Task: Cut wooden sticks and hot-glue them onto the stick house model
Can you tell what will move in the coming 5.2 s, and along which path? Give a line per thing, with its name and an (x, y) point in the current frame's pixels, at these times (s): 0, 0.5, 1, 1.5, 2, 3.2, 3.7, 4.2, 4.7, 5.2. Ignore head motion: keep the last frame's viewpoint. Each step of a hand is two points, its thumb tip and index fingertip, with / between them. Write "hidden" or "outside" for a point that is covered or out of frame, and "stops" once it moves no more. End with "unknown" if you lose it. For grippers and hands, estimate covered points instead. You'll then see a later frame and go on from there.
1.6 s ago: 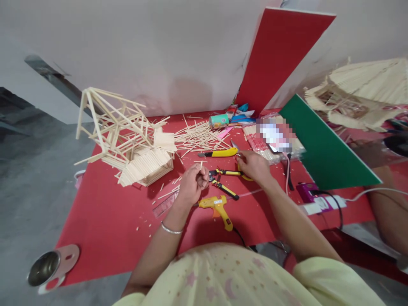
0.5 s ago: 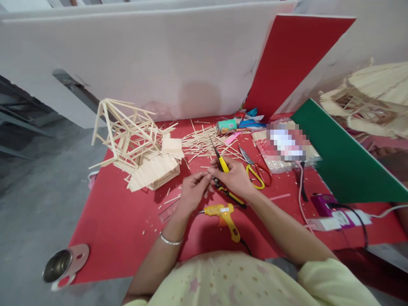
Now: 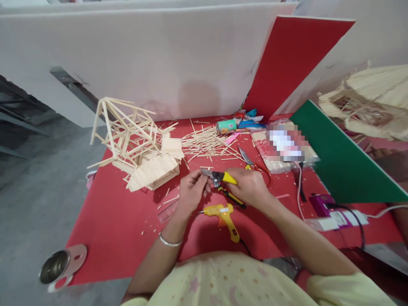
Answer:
yellow utility knife: (226, 177) (226, 178) (224, 167) (217, 162) (220, 165) stops
short wooden stick: (205, 172) (207, 175) (198, 180) (193, 179) (185, 178) (178, 161) (177, 161) (176, 161) (177, 161) (181, 166)
left hand: (208, 173)/(210, 179) (210, 178)/(208, 184) (199, 183)/(200, 187) (193, 182)/(195, 183) unknown
right hand: (229, 180)/(229, 182) (230, 181)/(226, 179) (230, 170)/(229, 168) (217, 168)/(217, 160) (193, 184)/(187, 181) (180, 166)/(178, 164) (180, 166)/(178, 165) (180, 166)/(178, 166) (181, 168)/(177, 166) (185, 172)/(182, 170)

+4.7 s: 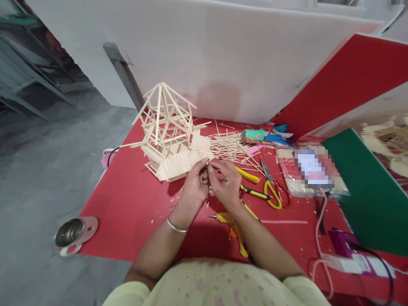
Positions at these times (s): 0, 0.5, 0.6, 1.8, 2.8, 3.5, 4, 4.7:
yellow hot glue gun: (229, 220) (229, 220) (229, 220) (281, 197) (240, 150) (242, 157) (260, 207) (256, 205)
short wooden stick: (208, 161) (211, 166) (211, 166) (205, 176) (205, 170) (205, 171) (209, 176) (217, 177)
left hand: (207, 160)/(203, 163) (212, 164)/(206, 171) (215, 170)/(209, 176) (208, 183)/(206, 183) (207, 175)/(208, 180) (207, 177)/(208, 180) (212, 182)/(209, 183) (220, 181)/(216, 184)
right hand: (211, 168)/(207, 166) (215, 173)/(211, 171) (224, 185)/(221, 177) (268, 219)/(278, 217) (239, 162)/(247, 151) (241, 168)/(251, 159) (257, 219)/(268, 214) (226, 190)/(222, 183)

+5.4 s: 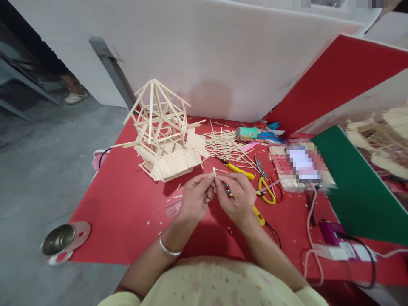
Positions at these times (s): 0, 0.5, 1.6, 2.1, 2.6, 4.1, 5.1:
short wooden stick: (214, 172) (212, 175) (202, 158) (202, 159) (201, 159) hidden hidden
left hand: (214, 175)/(213, 182) (212, 173)/(212, 177) (199, 159)/(199, 162) (197, 159)/(198, 162) (197, 161)/(198, 161) (206, 179)/(204, 174) (199, 201)/(198, 203)
right hand: (220, 182)/(218, 178) (217, 183)/(215, 178) (207, 165)/(205, 163) (206, 165)/(204, 163) (206, 165)/(203, 163) (234, 180)/(232, 171) (248, 214)/(245, 208)

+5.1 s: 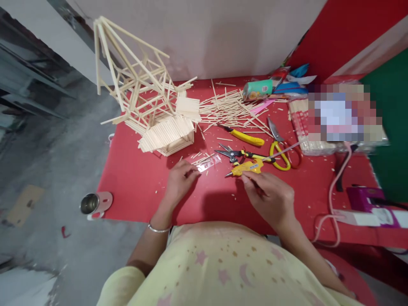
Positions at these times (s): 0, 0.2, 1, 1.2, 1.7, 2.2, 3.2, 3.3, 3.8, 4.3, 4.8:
short wooden stick: hidden (207, 174) (219, 173) (223, 173) (222, 166) (207, 167) (201, 187) stops
left hand: (198, 171)/(199, 173) (209, 174)/(208, 174) (216, 171)/(217, 170) (223, 171)/(222, 171) (219, 163)/(219, 166) (204, 164)/(203, 167) (170, 164)/(173, 163) (174, 165)/(178, 165) (200, 181)/(206, 184) (192, 166)/(185, 181) (196, 156)/(200, 156)
right hand: (247, 180)/(244, 174) (240, 181)/(236, 176) (226, 178)/(223, 177) (229, 181)/(223, 178) (225, 173)/(222, 169) (210, 173)/(207, 170) (203, 190)/(205, 193) (203, 189)/(205, 190) (197, 183)/(192, 169) (215, 175)/(223, 185) (240, 163)/(234, 160)

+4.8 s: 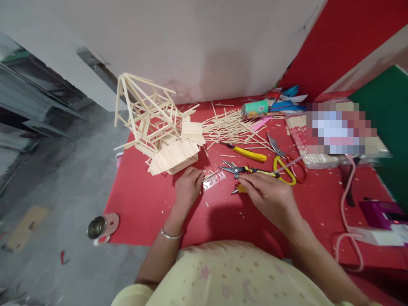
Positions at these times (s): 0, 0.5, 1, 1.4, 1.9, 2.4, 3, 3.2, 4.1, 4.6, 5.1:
left hand: (202, 174)/(205, 174) (209, 172)/(212, 175) (205, 177)/(205, 176) (198, 177)/(195, 190) (214, 186)/(213, 172) (199, 184)/(203, 180) (202, 198)/(210, 193) (189, 182)/(187, 172) (204, 182)/(203, 185) (201, 182)/(201, 175) (205, 174)/(207, 170)
right hand: (245, 182)/(240, 179) (244, 181)/(240, 181) (212, 187)/(206, 179) (224, 174)/(220, 171) (213, 184)/(208, 182) (215, 157)/(209, 155) (204, 172)/(203, 173) (207, 177)/(206, 178) (208, 175)/(206, 176) (205, 182)/(200, 180) (211, 172)/(207, 172)

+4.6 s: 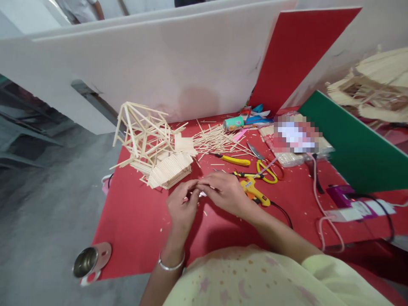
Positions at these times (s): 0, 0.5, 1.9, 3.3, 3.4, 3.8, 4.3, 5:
yellow hot glue gun: (251, 188) (251, 188) (251, 188) (251, 188) (251, 188) (251, 188) (242, 189) (250, 127)
short wooden stick: (205, 213) (205, 213) (205, 213) (205, 213) (205, 213) (206, 211) (202, 196) (204, 186)
left hand: (197, 189)/(197, 183) (201, 180)/(202, 176) (194, 201)/(195, 201) (202, 207)/(206, 210) (201, 210)/(206, 211) (206, 208)/(208, 212) (200, 195)/(201, 197) (201, 188)/(201, 186)
right hand: (202, 187)/(197, 187) (206, 176)/(202, 177) (198, 180)/(198, 181) (263, 192)/(261, 188) (263, 197)/(260, 191) (259, 199)/(258, 190) (254, 198)/(250, 187) (243, 139)/(247, 141)

